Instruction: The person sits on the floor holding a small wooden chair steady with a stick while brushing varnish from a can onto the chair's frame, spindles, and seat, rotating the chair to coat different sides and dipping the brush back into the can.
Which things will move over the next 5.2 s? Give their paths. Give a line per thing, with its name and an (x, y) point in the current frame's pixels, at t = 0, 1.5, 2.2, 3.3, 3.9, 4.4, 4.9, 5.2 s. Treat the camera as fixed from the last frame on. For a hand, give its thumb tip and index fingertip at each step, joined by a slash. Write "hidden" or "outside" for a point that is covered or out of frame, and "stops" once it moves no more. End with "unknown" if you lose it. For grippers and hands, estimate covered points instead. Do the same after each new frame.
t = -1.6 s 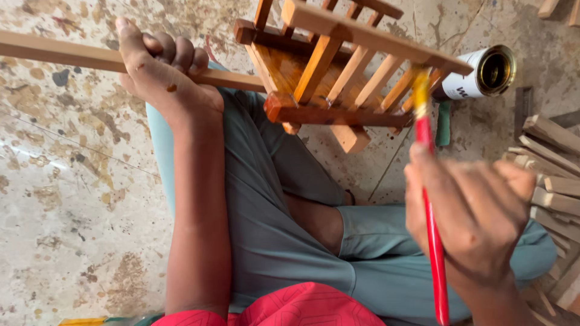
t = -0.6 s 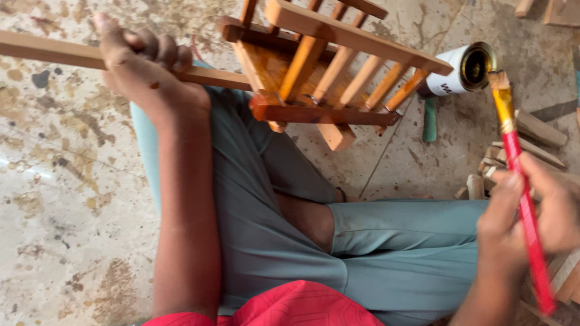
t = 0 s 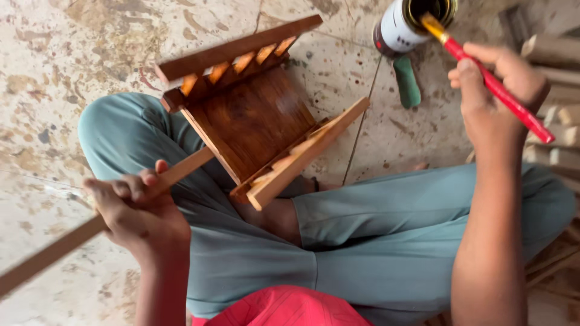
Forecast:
small wooden chair-like cart with long stick handle: (254, 122) (242, 126) (263, 74) (274, 79) (284, 74) (287, 82) stops
red-handled paintbrush: (488, 79) (507, 78) (506, 93) (500, 38) (377, 156) (338, 180) (308, 179) (313, 190)
left hand: (77, 193)/(118, 200) (176, 177)/(176, 167) (190, 133)/(187, 129) (198, 119)/(194, 121) (219, 114)/(204, 119) (214, 115)/(207, 120) (214, 113)/(209, 118) (219, 113)/(214, 116)
right hand: (468, 65)/(467, 52) (487, 61)/(476, 50) (494, 77)/(491, 69) (529, 93)/(509, 81) (374, 158)/(377, 141) (336, 170)/(337, 154) (295, 176)/(287, 143) (315, 181)/(297, 150)

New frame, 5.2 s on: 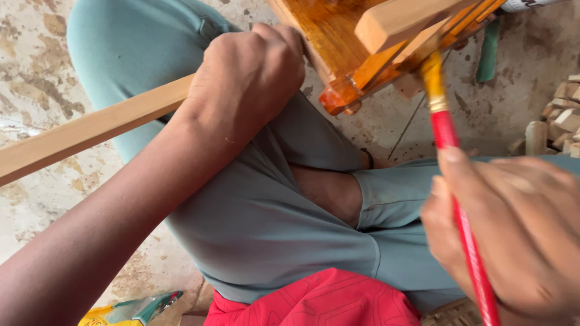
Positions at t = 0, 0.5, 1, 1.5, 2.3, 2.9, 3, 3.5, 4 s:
small wooden chair-like cart with long stick handle: (376, 23) (381, 27) (387, 19) (383, 24) (363, 20) (336, 6) (330, 2) outside outside
red-handled paintbrush: (456, 186) (496, 178) (506, 180) (494, 201) (534, 154) (519, 122) (508, 103) (496, 119) (555, 97)
left hand: (268, 48)/(261, 52) (267, 46)/(264, 55) (272, 51)/(268, 49) (271, 49)/(268, 49) (254, 50)/(246, 50) (231, 56)/(229, 50) (226, 58)/(227, 50) (236, 56)/(229, 43) (237, 59)/(233, 40)
right hand: (447, 172)/(446, 131) (472, 173)/(481, 124) (479, 173)/(484, 125) (466, 175)/(468, 141) (540, 149)/(541, 127) (519, 133)/(520, 100) (508, 126)/(516, 91) (487, 123)/(496, 100) (504, 110)/(519, 83)

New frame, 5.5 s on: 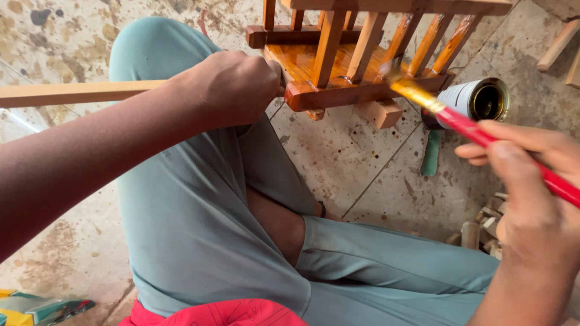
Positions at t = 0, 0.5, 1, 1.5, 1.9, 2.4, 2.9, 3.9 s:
small wooden chair-like cart with long stick handle: (355, 56) (355, 64) (351, 76) (351, 73) (354, 59) (355, 52) (348, 65) (322, 63)
red-handled paintbrush: (494, 145) (515, 107) (510, 115) (502, 128) (419, 192) (441, 194) (466, 162) (545, 195)
left hand: (259, 85)/(256, 86) (272, 91)/(265, 87) (262, 90)/(261, 89) (264, 93)/(259, 93) (262, 88)/(248, 93) (254, 101)/(255, 89) (253, 101)/(264, 96) (226, 97)/(228, 87)
right hand: (512, 159)/(501, 142) (530, 104)/(516, 96) unknown

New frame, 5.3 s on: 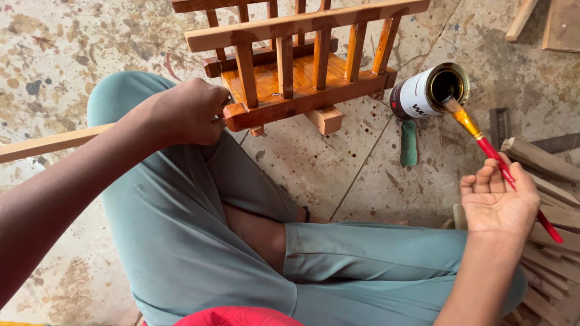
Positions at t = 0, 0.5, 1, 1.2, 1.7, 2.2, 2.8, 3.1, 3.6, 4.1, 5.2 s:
small wooden chair-like cart with long stick handle: (295, 72) (302, 79) (306, 87) (305, 92) (309, 92) (308, 98) (312, 100) (309, 102) (301, 99) (296, 101) (311, 94)
red-handled paintbrush: (504, 170) (459, 184) (468, 184) (479, 174) (479, 164) (430, 206) (437, 210) (417, 223) (476, 196) (456, 206) (373, 220)
left hand: (215, 120)/(214, 113) (221, 121)/(222, 117) (222, 124)/(226, 120) (221, 125)/(226, 119) (221, 128)/(224, 122) (220, 132)/(246, 120) (233, 131)/(252, 121) (225, 132)/(246, 121) (220, 130)/(229, 124) (216, 128)/(211, 125) (222, 128)/(224, 116)
right hand: (527, 164)/(510, 159) (478, 200)/(461, 205) (483, 188)/(475, 178) (489, 179)/(475, 165) (501, 174)/(484, 163) (403, 182)/(398, 160) (417, 186)/(405, 168) (386, 186)/(378, 167) (466, 200)/(461, 183) (433, 188)/(428, 172) (372, 205)/(368, 183)

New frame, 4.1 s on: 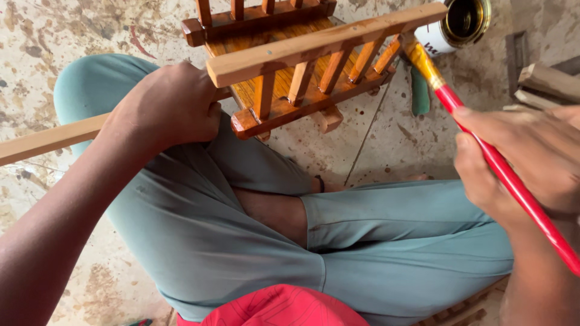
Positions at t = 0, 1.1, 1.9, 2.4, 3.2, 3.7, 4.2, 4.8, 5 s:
small wooden chair-like cart with long stick handle: (290, 62) (306, 50) (307, 26) (313, 17) (311, 7) (310, 12) (318, 4) (306, 13) (306, 27)
red-handled paintbrush: (489, 154) (401, 184) (425, 174) (466, 42) (428, 142) (488, 84) (481, 48) (504, 49) (488, 72)
left hand: (207, 107)/(201, 105) (214, 106)/(213, 92) (215, 94)/(220, 87) (215, 91)/(220, 84) (207, 82)/(207, 77) (211, 88)/(208, 83) (219, 86)/(215, 82) (225, 93)/(223, 87) (224, 97)/(225, 89)
right hand: (460, 138)/(455, 121) (398, 168)/(390, 144) (408, 141)/(398, 120) (459, 42)/(447, 37) (369, 96)/(368, 80) (421, 76)/(421, 42) (429, 51)/(427, 32) (502, 14)/(476, 14) (485, 52)/(462, 47)

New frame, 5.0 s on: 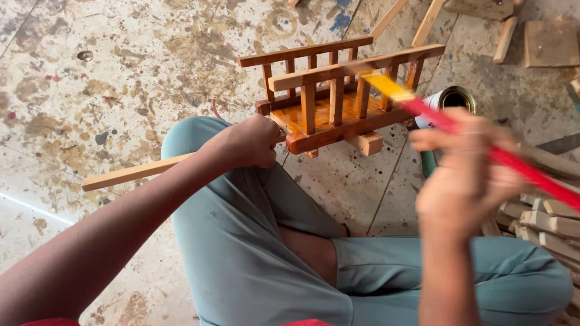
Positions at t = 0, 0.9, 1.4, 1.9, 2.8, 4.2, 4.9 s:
small wooden chair-like cart with long stick handle: (335, 107) (322, 110) (309, 108) (315, 105) (346, 108) (347, 120) (353, 130)
red-handled paintbrush: (476, 140) (477, 150) (460, 144) (530, 146) (529, 133) (541, 170) (432, 246)
left hand: (266, 153)/(267, 148) (251, 151)/(252, 148) (243, 144)/(245, 139) (245, 145)/(248, 140) (274, 153)/(274, 145) (281, 153)/(275, 148) (319, 166)/(312, 169)
right hand: (471, 127)/(456, 124) (458, 122)/(444, 120) (449, 123)/(435, 119) (526, 122)/(513, 124) (532, 128)/(522, 125) (577, 170)/(552, 173) (421, 224)/(430, 214)

